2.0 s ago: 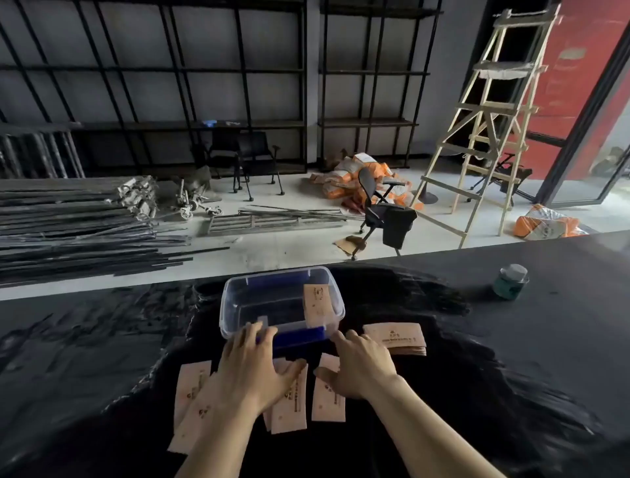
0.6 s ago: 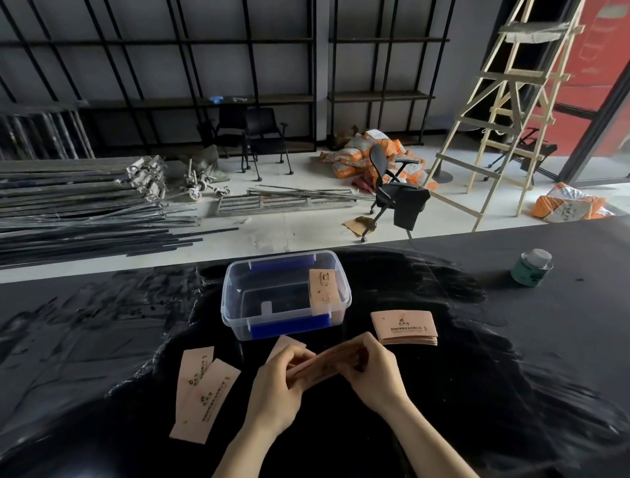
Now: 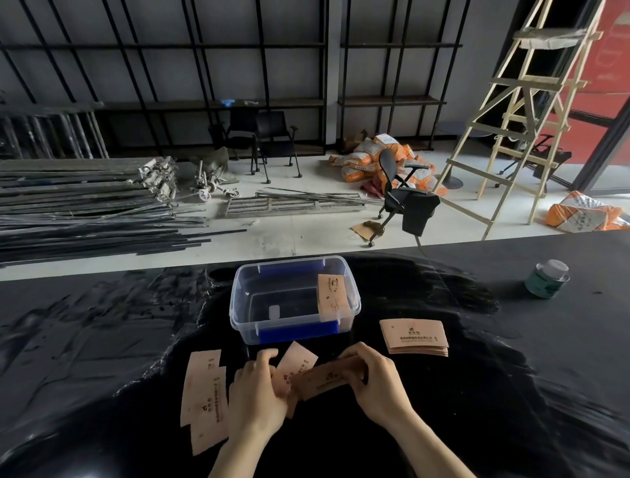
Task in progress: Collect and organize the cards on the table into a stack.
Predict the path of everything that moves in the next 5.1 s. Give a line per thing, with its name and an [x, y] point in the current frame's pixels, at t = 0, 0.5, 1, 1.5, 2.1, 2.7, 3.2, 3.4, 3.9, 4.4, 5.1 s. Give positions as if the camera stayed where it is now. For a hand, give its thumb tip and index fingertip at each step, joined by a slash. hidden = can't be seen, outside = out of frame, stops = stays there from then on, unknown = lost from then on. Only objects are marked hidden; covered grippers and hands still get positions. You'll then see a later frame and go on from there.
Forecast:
stack of brown printed cards: [328, 376] [320, 371] [314, 370] [310, 377] [295, 374] [298, 373] [301, 371] [304, 371] [384, 341] [418, 326] [425, 343]
single brown printed card: [210, 411] [210, 411] [224, 396] hidden hidden hidden hidden hidden hidden hidden hidden
left hand: [285, 387]/[279, 348] [267, 376]/[282, 345] [236, 384]/[193, 375] [285, 365]/[304, 357] [227, 387]/[205, 361] [260, 359]/[283, 342] [277, 360]/[274, 347] [305, 380]/[288, 349] [374, 352]/[362, 321] [409, 325]/[397, 302] [407, 352]/[399, 324]
right hand: [345, 374]/[340, 362] [344, 376]/[338, 362] [337, 375]/[331, 364] [329, 380]/[319, 347] [321, 378]/[311, 365] [319, 375]/[308, 356] [323, 376]/[316, 353] [327, 375]/[322, 359] [414, 348]/[405, 320] [435, 328]/[438, 309] [439, 353]/[445, 330]

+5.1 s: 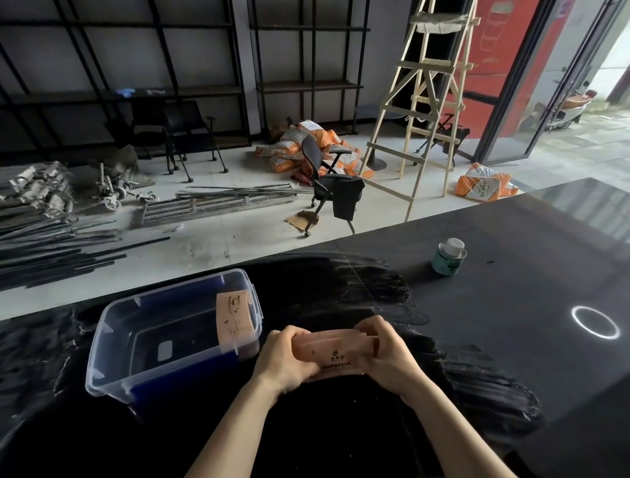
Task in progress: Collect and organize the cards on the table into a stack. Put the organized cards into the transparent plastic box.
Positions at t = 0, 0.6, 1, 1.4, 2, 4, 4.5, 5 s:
stack of brown printed cards: [335, 353] [292, 382] [249, 408] [242, 414] [242, 412] hidden hidden [190, 420]
left hand: [317, 368]/[309, 336] [287, 407]/[270, 366] [212, 378]/[216, 371] [195, 394]/[210, 381] [196, 395]/[213, 386] unknown
right hand: [349, 361]/[355, 334] [314, 395]/[310, 357] [277, 370]/[263, 379] [277, 366]/[264, 392] [287, 360]/[266, 391] unknown

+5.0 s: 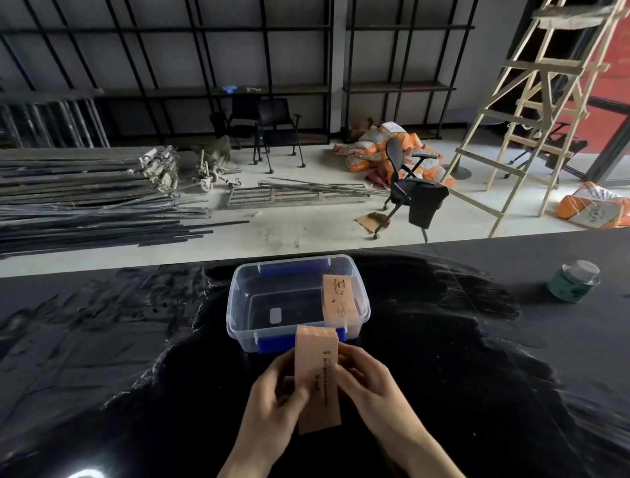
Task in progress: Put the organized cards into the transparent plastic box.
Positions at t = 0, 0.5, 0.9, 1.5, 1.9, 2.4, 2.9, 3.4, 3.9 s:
stack of brown printed cards: [317, 378] [311, 368] [316, 354] [283, 324] [285, 296] [313, 343] [316, 347] stops
left hand: [314, 393]/[309, 358] [303, 369]/[302, 338] [312, 364]/[306, 341] [277, 315]/[276, 311] [282, 286]/[280, 290] [311, 340]/[299, 337] [317, 342]/[296, 336] [314, 348]/[306, 335] [309, 353]/[309, 341]
right hand: [332, 366]/[326, 349] [321, 368]/[321, 341] [321, 366]/[321, 334] [342, 320]/[341, 287] [336, 347]/[329, 327] [352, 400]/[334, 381] [354, 369]/[350, 339] [345, 344]/[343, 314] [346, 345]/[342, 315]

